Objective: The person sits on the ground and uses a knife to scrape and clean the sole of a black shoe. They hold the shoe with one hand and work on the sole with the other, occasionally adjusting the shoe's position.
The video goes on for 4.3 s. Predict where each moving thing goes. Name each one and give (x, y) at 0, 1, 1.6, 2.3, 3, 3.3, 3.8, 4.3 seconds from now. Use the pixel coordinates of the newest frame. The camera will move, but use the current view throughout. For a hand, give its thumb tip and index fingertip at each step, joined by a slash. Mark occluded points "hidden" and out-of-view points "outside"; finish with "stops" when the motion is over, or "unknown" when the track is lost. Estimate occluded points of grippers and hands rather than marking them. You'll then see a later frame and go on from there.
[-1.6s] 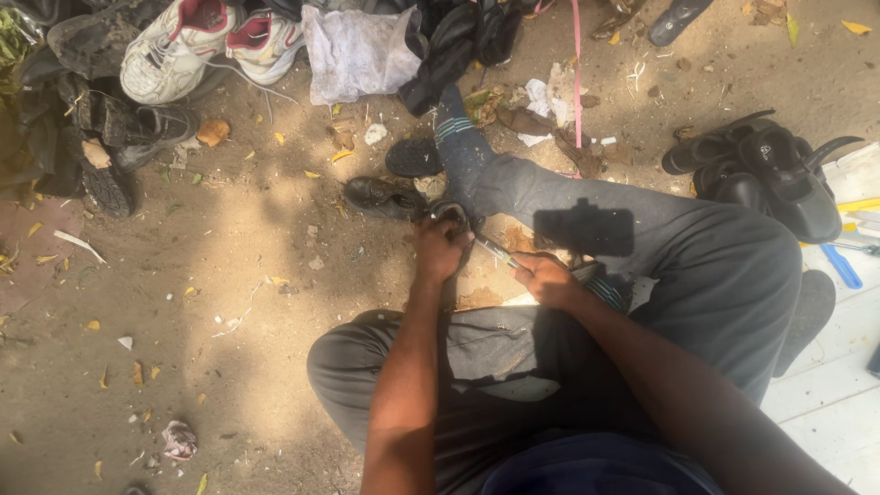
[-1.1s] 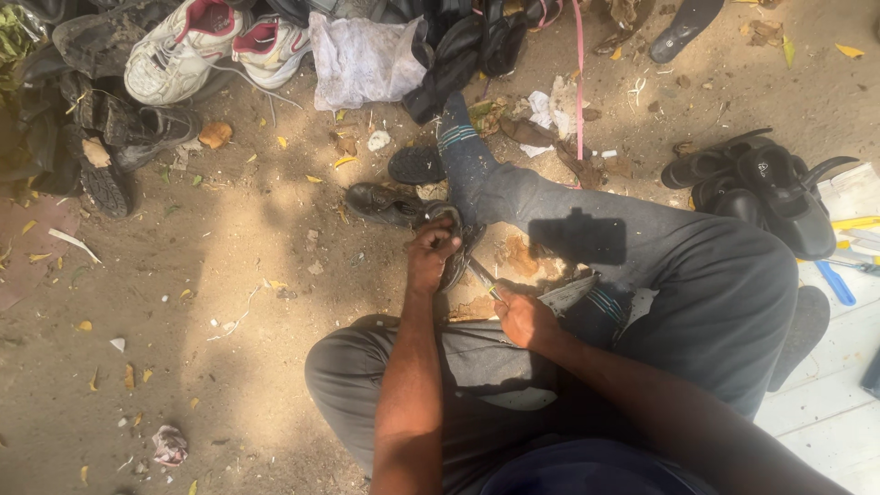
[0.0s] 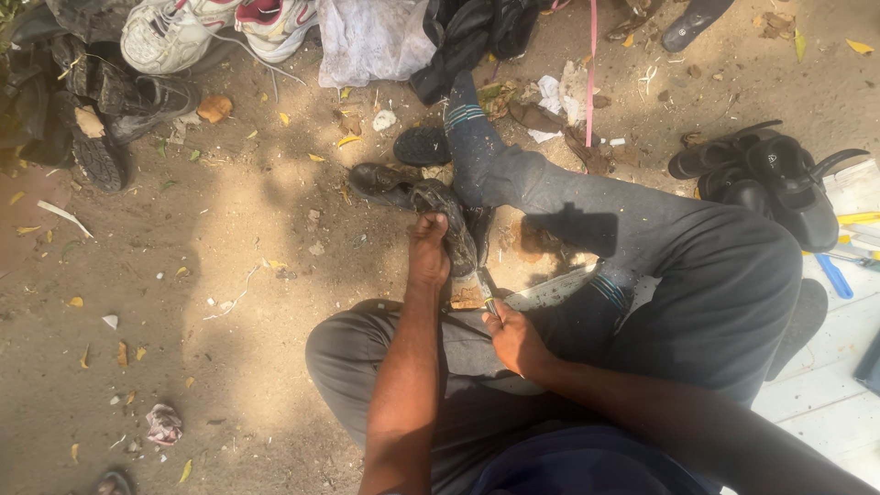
knife: (487, 294) (472, 330) (538, 273) (504, 240) (491, 228) (489, 257) (491, 273) (532, 257)
worn black shoe: (457, 237) (494, 233) (489, 244) (478, 241) (477, 237) (480, 233) (488, 234) (488, 234)
dark shoe sole: hidden hidden (438, 227) (424, 222) (430, 220) (419, 223) (419, 254) (353, 296)
left hand: (445, 215)/(443, 217) (459, 211)/(469, 212) (459, 236)/(436, 222) (451, 238)/(427, 229) (452, 235)/(431, 227) (443, 241)/(424, 226) (445, 261)/(432, 246) (392, 298)/(374, 288)
right hand: (485, 306)/(489, 295) (480, 347)/(476, 341) (554, 305)/(553, 292) (510, 251)/(511, 229) (497, 236)/(495, 229) (500, 264)/(495, 256) (502, 281)/(497, 264) (559, 275)/(553, 261)

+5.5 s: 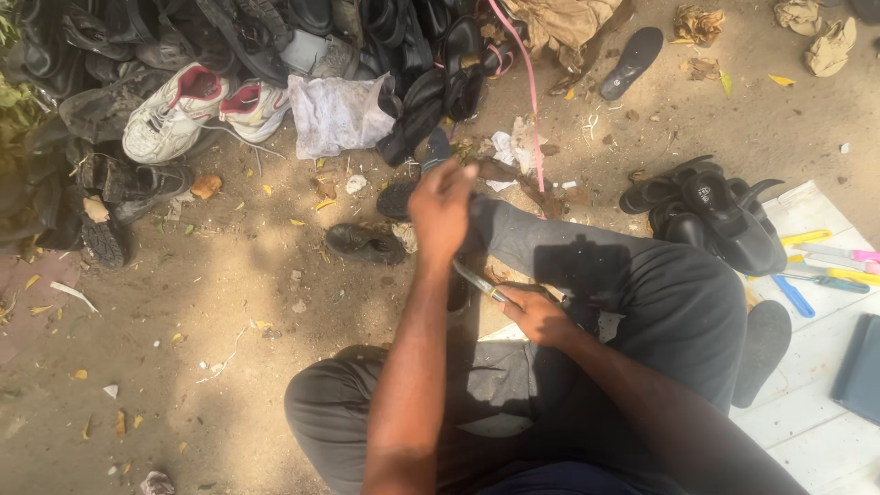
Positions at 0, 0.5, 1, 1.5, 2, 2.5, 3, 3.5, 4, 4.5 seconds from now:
knife: (483, 285) (489, 267) (484, 267) (477, 271) (477, 274) (474, 295) (444, 283) (445, 293) (435, 292) (438, 294)
worn black shoe: (459, 286) (437, 287) hidden hidden hidden hidden hidden hidden hidden hidden
black lace-up shoe: (366, 243) (366, 243) (366, 243) (368, 258) (400, 277) (407, 271) (405, 265) (407, 269) (409, 265) (414, 266)
left hand: (474, 188)/(460, 170) (416, 302)/(419, 303) (263, 232)/(257, 236) (389, 277)/(369, 276) (405, 296)/(396, 290) (409, 284)/(397, 275) (414, 293)/(411, 289) (417, 301)/(415, 295) (415, 297)/(412, 291) (412, 291)/(409, 287)
right hand: (499, 304)/(492, 285) (509, 290)/(505, 275) (501, 292)/(497, 273) (493, 296)/(490, 276) (497, 297)/(495, 277) (488, 313)/(487, 290) (459, 295)/(464, 284) (470, 316)/(473, 299) (463, 312)/(453, 287) (452, 309)/(450, 299)

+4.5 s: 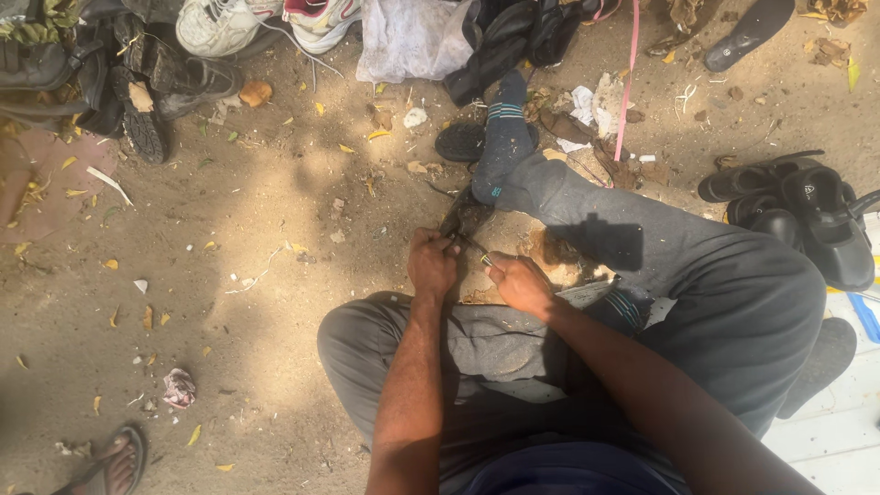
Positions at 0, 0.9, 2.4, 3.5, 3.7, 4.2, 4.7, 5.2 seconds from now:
knife: (480, 253) (492, 263) (511, 284) (538, 287) (532, 260) (518, 262) (525, 236) (516, 229)
black lace-up shoe: (463, 220) (482, 222) (501, 232) (475, 235) (454, 254) (478, 245) (494, 214) (490, 231)
left hand: (454, 246)/(451, 241) (483, 252)/(483, 243) (514, 238)/(515, 235) (504, 263)/(506, 257) (509, 238)/(509, 232) (505, 226)/(506, 225) (499, 202)/(496, 197) (487, 207)/(490, 206)
right hand: (492, 270)/(490, 260) (497, 276)/(497, 266) (505, 305)/(513, 294) (547, 307)/(549, 294) (543, 275)/(542, 269) (523, 287)/(527, 275) (529, 257)/(530, 247) (525, 251)/(523, 240)

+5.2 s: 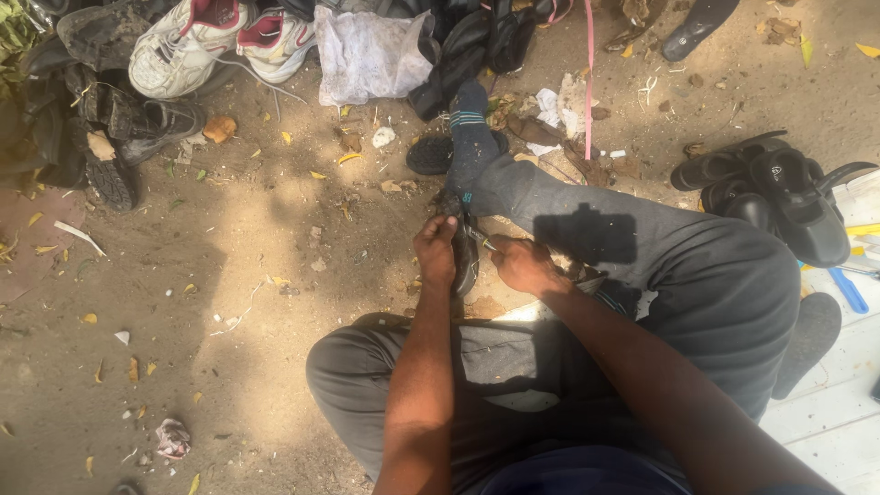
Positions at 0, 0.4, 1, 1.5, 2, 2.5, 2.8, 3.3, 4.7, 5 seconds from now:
knife: (485, 241) (481, 241) (484, 309) (498, 274) (499, 287) (490, 275) (521, 270) (470, 226) (486, 263) (497, 258)
black lace-up shoe: (459, 247) (455, 243) (449, 250) (458, 229) (478, 241) (485, 237) (485, 242) (461, 246) (474, 242) (479, 233)
dark shoe sole: hidden hidden hidden hidden (437, 213) (441, 229) (450, 236) (442, 237) (434, 217) (421, 231)
left hand: (454, 222)/(457, 221) (452, 223)/(453, 220) (433, 218)/(432, 216) (477, 227)/(439, 218) (455, 222)/(441, 220) (442, 230)/(445, 219) (457, 242)/(451, 233) (449, 247)/(446, 240) (457, 240)/(432, 230) (433, 255)/(419, 248)
right hand: (497, 262)/(494, 251) (497, 265)/(499, 260) (500, 322)/(499, 318) (501, 287)/(501, 274) (503, 302)/(507, 291) (488, 293)/(496, 282) (537, 308)/(540, 292) (478, 254)/(485, 252) (507, 281)/(498, 262) (522, 281)/(514, 262)

